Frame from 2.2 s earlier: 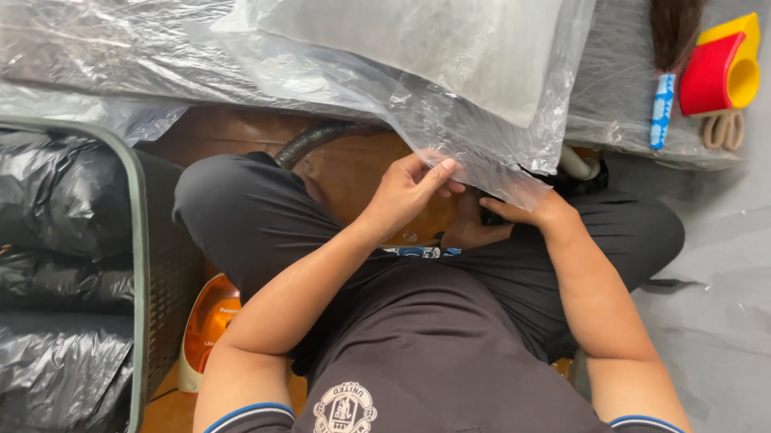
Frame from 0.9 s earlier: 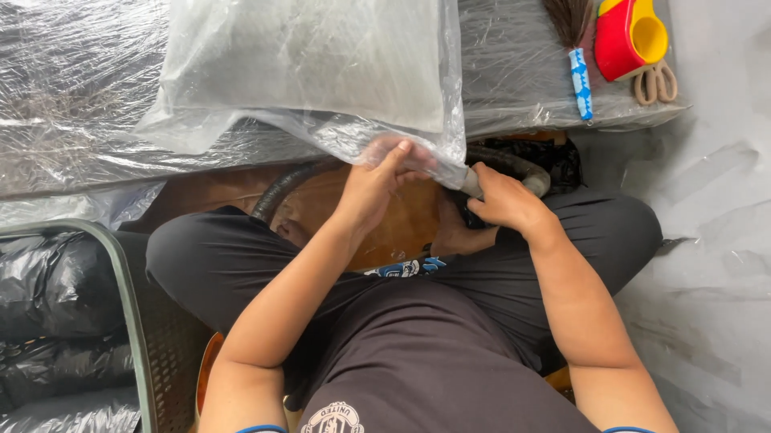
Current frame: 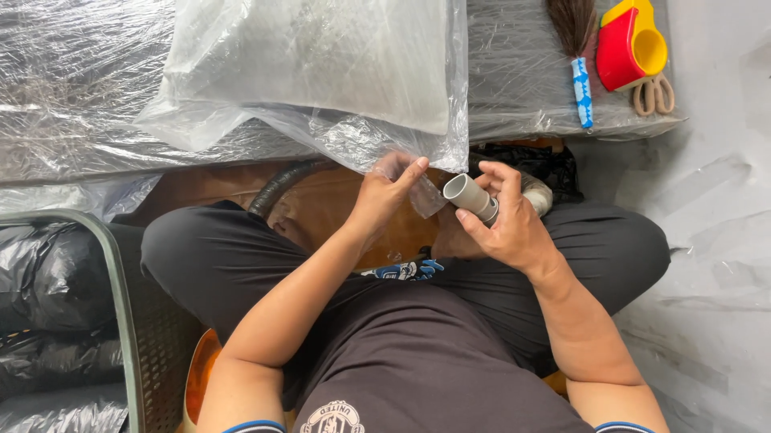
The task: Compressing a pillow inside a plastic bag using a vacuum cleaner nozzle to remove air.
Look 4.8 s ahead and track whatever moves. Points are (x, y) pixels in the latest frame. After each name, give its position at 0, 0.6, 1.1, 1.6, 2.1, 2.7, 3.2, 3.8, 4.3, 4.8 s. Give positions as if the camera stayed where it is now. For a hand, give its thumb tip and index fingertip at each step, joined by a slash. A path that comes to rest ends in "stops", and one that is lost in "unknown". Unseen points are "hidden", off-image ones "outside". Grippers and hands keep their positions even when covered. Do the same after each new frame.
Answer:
white pillow in clear plastic bag: (323, 72) (318, 68) (317, 75) (314, 78) (314, 79) (311, 85) (311, 87) (308, 88) (308, 87) (313, 75)
grey vacuum hose nozzle: (476, 200) (466, 194) (456, 190) (458, 183) (456, 180) (451, 177) (448, 178) (448, 179) (459, 176) (475, 176)
left hand: (427, 162)/(423, 169) (438, 168)/(426, 172) (433, 166)/(427, 173) (434, 162)/(429, 175) (438, 170)/(432, 172) (432, 172)/(433, 170) (430, 172)/(432, 169) (432, 172)/(430, 169) (443, 211)/(407, 228) (428, 149)/(437, 143)
right hand: (458, 216)/(482, 165) (456, 208)/(481, 147) (453, 201)/(471, 146) (456, 192)/(477, 140) (450, 187)/(457, 152) (447, 187)/(454, 155) (443, 191)/(454, 163) (447, 190)/(455, 158) (455, 187)/(467, 158) (454, 184)/(466, 157)

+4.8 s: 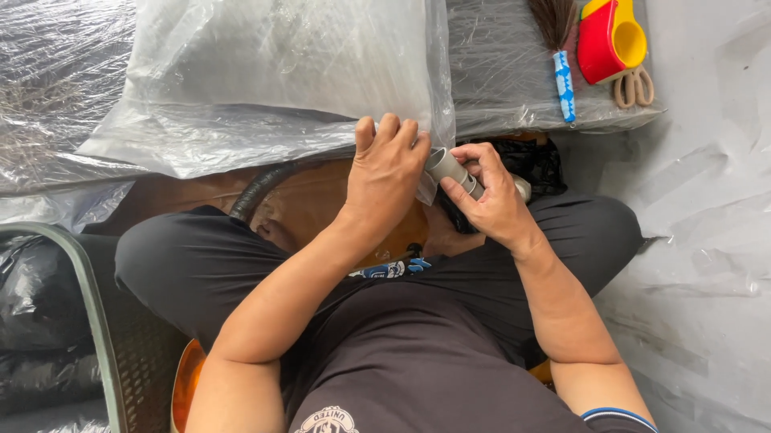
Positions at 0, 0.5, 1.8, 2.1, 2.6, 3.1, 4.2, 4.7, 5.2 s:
white pillow in clear plastic bag: (289, 72) (289, 71) (287, 80) (282, 76) (281, 81) (282, 84) (282, 86) (281, 84) (285, 76)
grey vacuum hose nozzle: (458, 176) (457, 172) (458, 169) (458, 167) (460, 164) (460, 164) (463, 161) (455, 152) (429, 161)
left hand: (413, 145)/(421, 139) (425, 140)/(426, 147) (433, 189)/(415, 170) (424, 163)/(423, 155) (422, 164)/(424, 165) (427, 168)/(423, 181) (429, 167)/(427, 165) (424, 164)/(426, 160) (441, 177)/(433, 150)
right hand: (440, 180)/(451, 152) (436, 182)/(451, 148) (445, 172)/(465, 156) (443, 172)/(465, 153) (445, 164)/(465, 147) (442, 163)/(455, 129) (446, 153)/(461, 141) (439, 147)/(454, 123) (432, 136)/(442, 123)

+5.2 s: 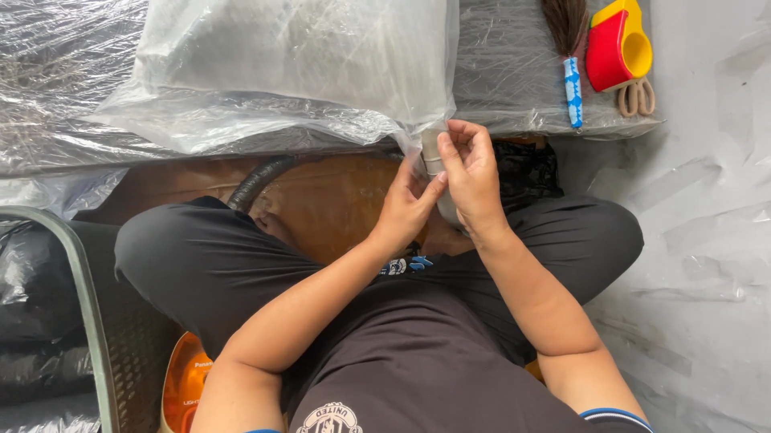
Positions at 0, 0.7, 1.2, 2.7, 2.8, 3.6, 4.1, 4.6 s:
white pillow in clear plastic bag: (295, 67) (290, 67) (295, 64) (302, 57) stops
grey vacuum hose nozzle: (435, 161) (444, 168) (447, 169) (445, 174) (445, 171) (439, 172) (441, 173) (434, 170)
left hand: (447, 177)/(438, 151) (453, 178)/(435, 163) (460, 177)/(434, 160) (428, 162)/(429, 164) (428, 162)/(429, 168) (419, 158)/(418, 175) (391, 150)/(416, 150) (425, 152)/(430, 144)
right hand: (441, 136)/(450, 123) (443, 149)/(453, 127) (441, 149)/(445, 124) (439, 159)/(450, 158) (444, 159)/(453, 157) (449, 155)/(451, 155) (451, 155)/(457, 154) (440, 165)/(447, 167)

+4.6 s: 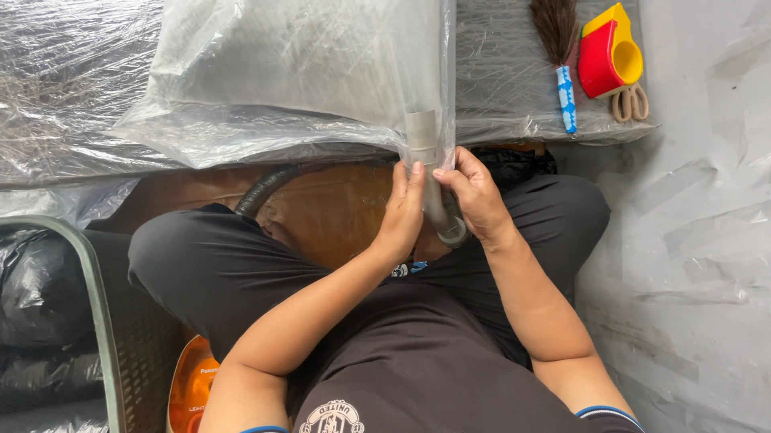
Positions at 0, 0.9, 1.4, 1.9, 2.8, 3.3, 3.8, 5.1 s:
white pillow in clear plastic bag: (304, 72) (308, 66) (311, 62) (314, 45) (305, 42) (325, 38) (356, 76) (327, 41)
grey vacuum hose nozzle: (429, 176) (428, 173) (426, 173) (429, 174) (432, 158) (448, 149) (468, 143) (440, 168)
left hand: (420, 158)/(425, 152) (445, 170)/(432, 167) (449, 179)/(414, 170) (412, 182)/(392, 174) (233, 165)/(268, 171) (73, 371)/(93, 360) outside (170, 105)/(133, 108)
right hand: (434, 170)/(441, 172) (433, 129)/(384, 157) (406, 153)/(401, 167) (410, 131)/(409, 150) (403, 128)/(426, 136) (435, 94)/(446, 107) (463, 93)/(464, 93) (413, 135)/(431, 148)

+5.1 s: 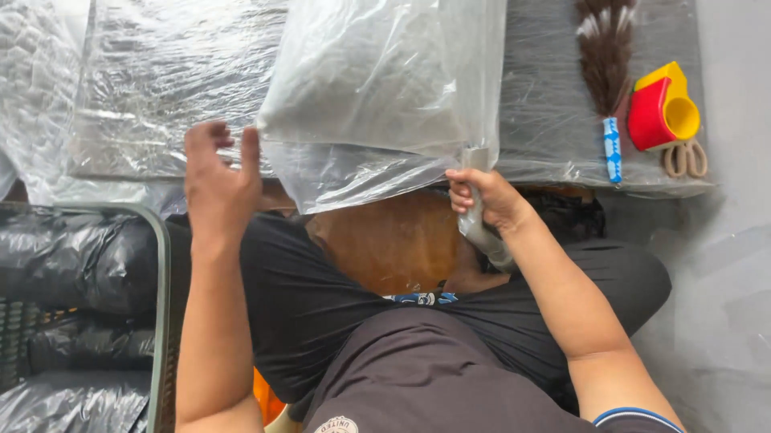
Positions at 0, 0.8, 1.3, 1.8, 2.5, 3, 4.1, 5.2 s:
white pillow in clear plastic bag: (385, 84) (400, 51) (400, 52) (400, 52) (401, 60) (400, 65) stops
left hand: (252, 129)/(225, 128) (323, 72)/(296, 92) (324, 77)/(295, 99) (325, 80)/(297, 102) (328, 85)/(300, 108) (330, 86)/(302, 109) (334, 94)/(306, 115) (338, 100)/(310, 121)

